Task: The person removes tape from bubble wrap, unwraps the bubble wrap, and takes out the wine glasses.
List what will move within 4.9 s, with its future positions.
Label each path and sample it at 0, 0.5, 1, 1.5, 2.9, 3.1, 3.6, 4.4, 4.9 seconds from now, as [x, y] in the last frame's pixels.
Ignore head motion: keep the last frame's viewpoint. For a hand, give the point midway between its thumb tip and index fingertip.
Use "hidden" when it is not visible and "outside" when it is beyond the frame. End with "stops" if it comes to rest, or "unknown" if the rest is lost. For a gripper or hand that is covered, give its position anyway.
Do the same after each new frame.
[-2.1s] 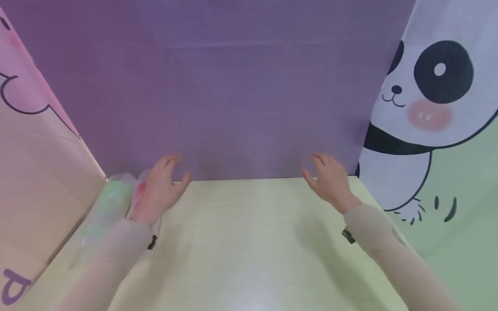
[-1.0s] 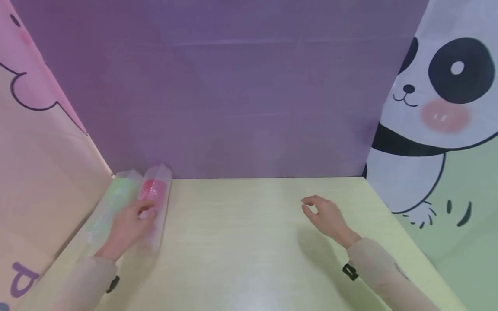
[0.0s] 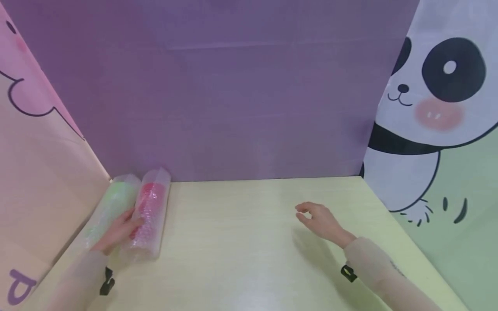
red plastic wine glass: [149, 209] [149, 209] [151, 208] hidden [241, 221] [246, 223] [258, 225] stops
clear bubble wrap sheet: [149, 215] [150, 214] [152, 214] hidden [241, 229] [246, 230] [259, 233] stops
right hand: [297, 211] [294, 214] [293, 216] [292, 217] [253, 225] [256, 228] [270, 229] stops

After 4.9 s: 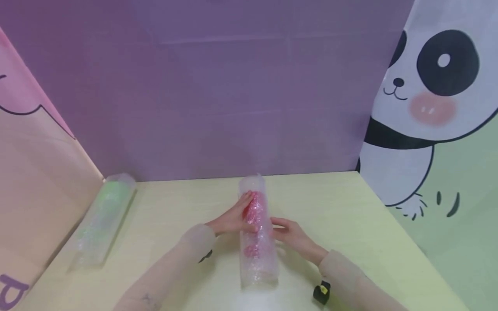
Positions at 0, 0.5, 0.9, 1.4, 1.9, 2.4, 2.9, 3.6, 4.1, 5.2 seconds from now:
right hand: [269, 226] [267, 211] [252, 209] [259, 211] [260, 211] [260, 212] [261, 212] [261, 210] [262, 210] [264, 208]

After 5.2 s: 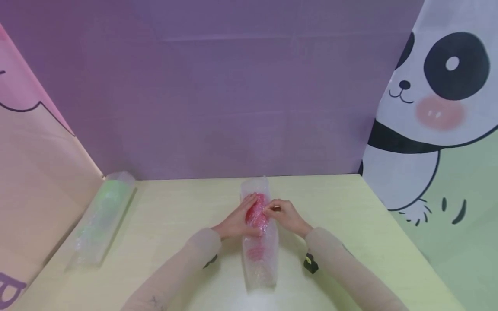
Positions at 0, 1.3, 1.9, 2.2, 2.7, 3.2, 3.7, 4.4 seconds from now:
red plastic wine glass: [257, 223] [255, 223] [255, 222] [255, 222] hidden hidden hidden [248, 215]
clear bubble wrap sheet: [258, 233] [257, 233] [261, 233] [266, 234] [269, 233] [269, 232] [269, 231] [262, 226]
right hand: [265, 211] [265, 209] [275, 213] [288, 215] [301, 220] [292, 224] [280, 233] [280, 226]

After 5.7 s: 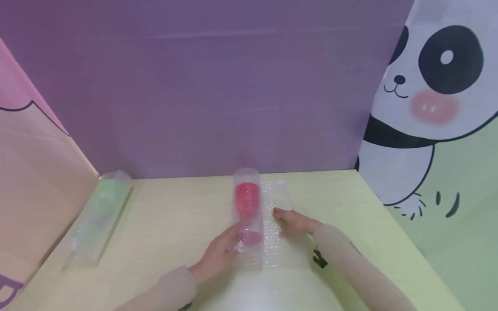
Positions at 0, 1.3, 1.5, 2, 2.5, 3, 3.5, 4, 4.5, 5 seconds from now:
clear bubble wrap sheet: [261, 222] [239, 222] stops
left hand: [241, 234] [192, 231] [185, 228] [170, 230] [165, 242] [164, 242] [199, 229] [195, 230] [194, 233] unknown
right hand: [277, 223] [275, 221] [275, 222] [276, 222] [276, 222] [276, 222] [276, 222] [275, 222] [276, 223] [277, 208]

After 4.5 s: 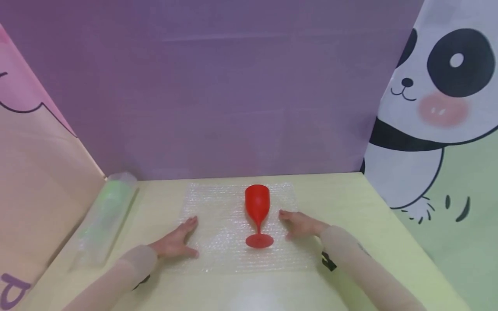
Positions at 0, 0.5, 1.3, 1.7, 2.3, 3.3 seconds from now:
right hand: [282, 226] [283, 210] unknown

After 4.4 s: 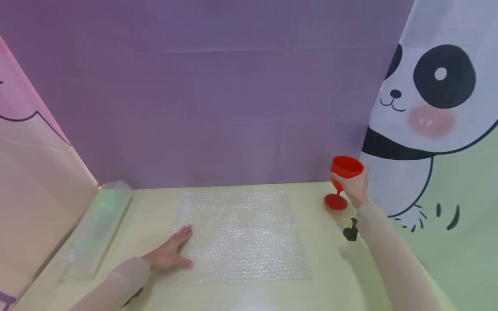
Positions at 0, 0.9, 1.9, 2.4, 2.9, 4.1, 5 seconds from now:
clear bubble wrap sheet: [236, 236] [236, 236] [236, 236] [236, 236] [236, 235] [241, 226] [241, 226]

